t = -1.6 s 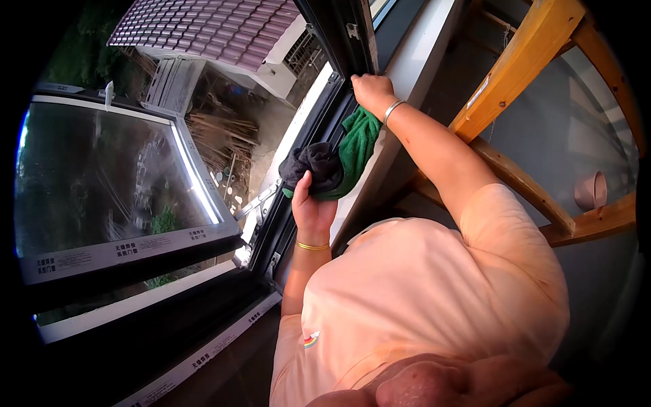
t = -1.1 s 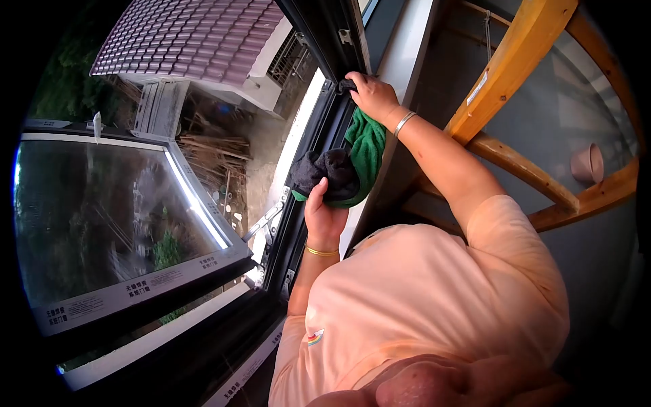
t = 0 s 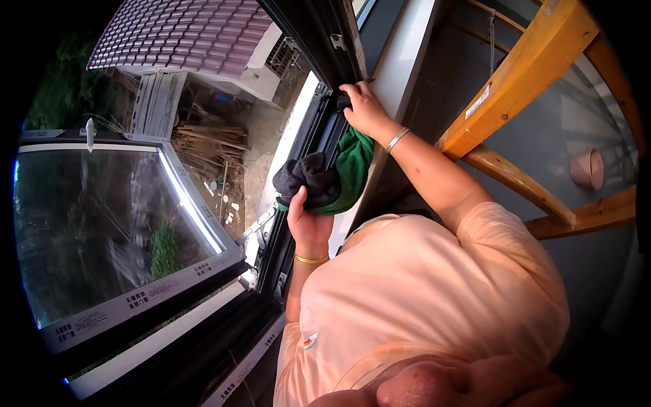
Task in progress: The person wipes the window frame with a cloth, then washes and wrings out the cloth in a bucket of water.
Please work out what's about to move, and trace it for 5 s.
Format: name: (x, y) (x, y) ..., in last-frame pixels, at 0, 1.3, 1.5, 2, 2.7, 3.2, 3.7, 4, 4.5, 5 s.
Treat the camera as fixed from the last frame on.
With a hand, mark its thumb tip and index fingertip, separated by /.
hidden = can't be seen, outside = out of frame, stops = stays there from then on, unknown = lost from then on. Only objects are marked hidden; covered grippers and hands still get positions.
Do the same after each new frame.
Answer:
green and grey cloth: (334, 181) (327, 186) (319, 185) (300, 184) (303, 184) (312, 175) (306, 169) (319, 176) (338, 157) (341, 144)
left hand: (303, 189)/(311, 162) (294, 196)/(299, 169) (284, 193)/(293, 166) unknown
right hand: (348, 107)/(343, 90) (346, 110)/(345, 106) (339, 131)/(337, 123) (355, 113)/(355, 108) (332, 101)/(325, 107) (313, 107)/(295, 113) (359, 103)/(346, 107) (372, 118)/(358, 116) (360, 110)/(364, 103) (353, 104)/(352, 90)

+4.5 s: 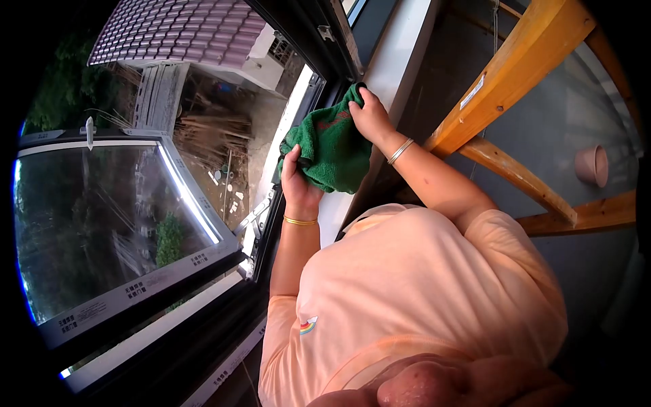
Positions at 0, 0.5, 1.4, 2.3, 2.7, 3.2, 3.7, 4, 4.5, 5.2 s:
green and grey cloth: (330, 149) (334, 135) (331, 127) (328, 139) (328, 142) (329, 140) (322, 157) (314, 138) (329, 128) (343, 135)
left hand: (295, 147)/(312, 130) (308, 127)/(322, 116) (301, 132)/(318, 116) (295, 140)/(310, 126) (293, 146)/(308, 130) (298, 146)/(311, 131) (293, 155)/(307, 135) (278, 147)/(293, 129) (292, 143)/(308, 125) (316, 129)/(333, 118)
right hand: (353, 100)/(358, 93) (347, 94)/(346, 80) (347, 66)/(341, 59) (352, 91)/(351, 84) (349, 94)/(355, 91) (348, 89)/(345, 83) (334, 109)/(335, 105) (350, 92)/(353, 90) (366, 70)/(367, 72) (368, 87)/(370, 91)

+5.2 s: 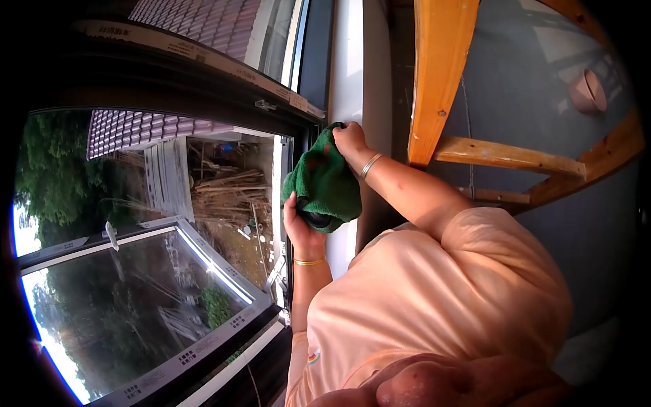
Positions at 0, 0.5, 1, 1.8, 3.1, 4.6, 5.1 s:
green and grey cloth: (323, 183) (321, 177) (324, 188) (322, 182) (315, 195) (302, 227) (305, 204)
left hand: (291, 193)/(304, 177) (293, 188)/(305, 172) (294, 193)/(307, 174) (293, 194)/(306, 176) (283, 220)/(292, 200) (262, 239)/(269, 220) (275, 229)/(284, 211)
right hand: (335, 125)/(339, 127) (325, 110)/(328, 110) (327, 141)/(330, 141) (324, 123)/(325, 123) (320, 141)/(322, 123) (325, 192)/(326, 191) (307, 142)/(308, 138)

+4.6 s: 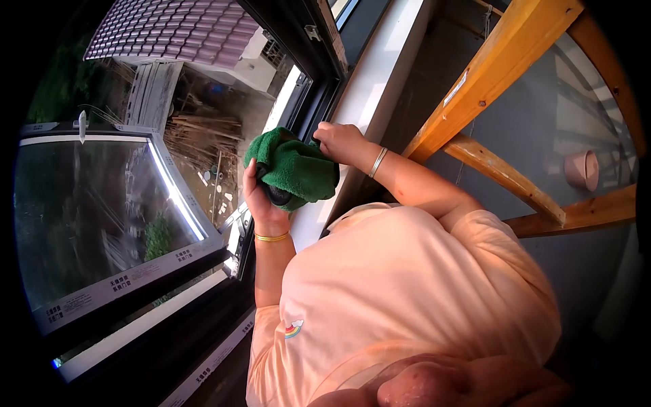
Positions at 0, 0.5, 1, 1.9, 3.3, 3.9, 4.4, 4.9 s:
green and grey cloth: (293, 168) (303, 147) (290, 145) (86, 130) (220, 153) (178, 85) (189, 96) (249, 127)
left hand: (251, 162)/(267, 144) (268, 157)/(284, 142) (255, 158)/(271, 140) (48, 181)/(49, 139) (213, 178)/(214, 164) (182, 105)/(177, 91) (164, 116)/(164, 108) (219, 131)/(225, 127)
right hand: (324, 143)/(325, 143) (325, 90)/(327, 87) (304, 79)/(308, 80) unknown

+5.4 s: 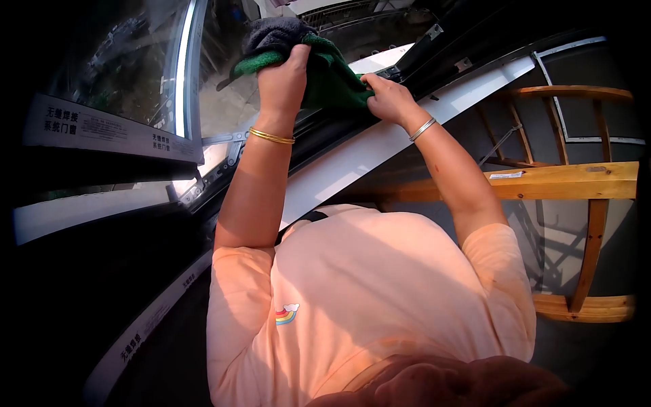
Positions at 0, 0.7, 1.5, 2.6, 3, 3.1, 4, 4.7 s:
green and grey cloth: (310, 66) (240, 86) (255, 138) (212, 161) (254, 141) (290, 124) (212, 173) (217, 167)
left hand: (307, 44)/(306, 37) (257, 83)/(262, 64) (307, 150)/(307, 144) (248, 169)/(247, 169) (301, 147)/(300, 137) (324, 143)/(322, 129) (243, 169)/(239, 154) (248, 169)/(244, 159)
right hand: (376, 95)/(366, 82) (262, 168)/(254, 157) (244, 169)/(237, 153) (197, 211)/(195, 200) (236, 180)/(226, 164) (265, 165)/(256, 149) (219, 194)/(205, 177) (200, 209)/(190, 196)

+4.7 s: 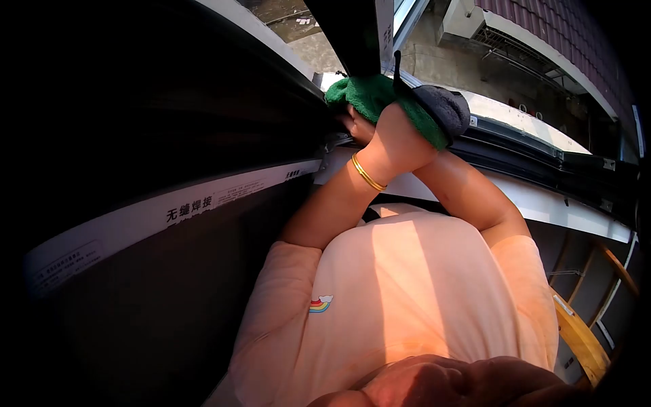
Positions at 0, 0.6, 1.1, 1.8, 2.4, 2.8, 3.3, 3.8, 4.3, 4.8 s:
green and grey cloth: (402, 102) (408, 100) (450, 71) (377, 59) (453, 90) (466, 98) (483, 99) (518, 119) (468, 71) (518, 124)
left hand: (440, 133)/(446, 123) (448, 134)/(451, 121) (473, 93)/(475, 81) (437, 71)/(461, 64) (464, 87)/(487, 77) (483, 99)/(499, 89) (498, 87)/(513, 77) (522, 113)/(532, 107) (482, 64)/(491, 53) (525, 133)/(531, 124)
right hand: (340, 118)/(342, 100) (357, 118)/(361, 88) (438, 128)/(432, 110) (378, 118)/(372, 111) (502, 124)/(500, 121) (502, 141)/(495, 135) (509, 139)/(501, 132) (558, 151)/(552, 144) (502, 129)/(496, 123) (556, 144)/(553, 145)

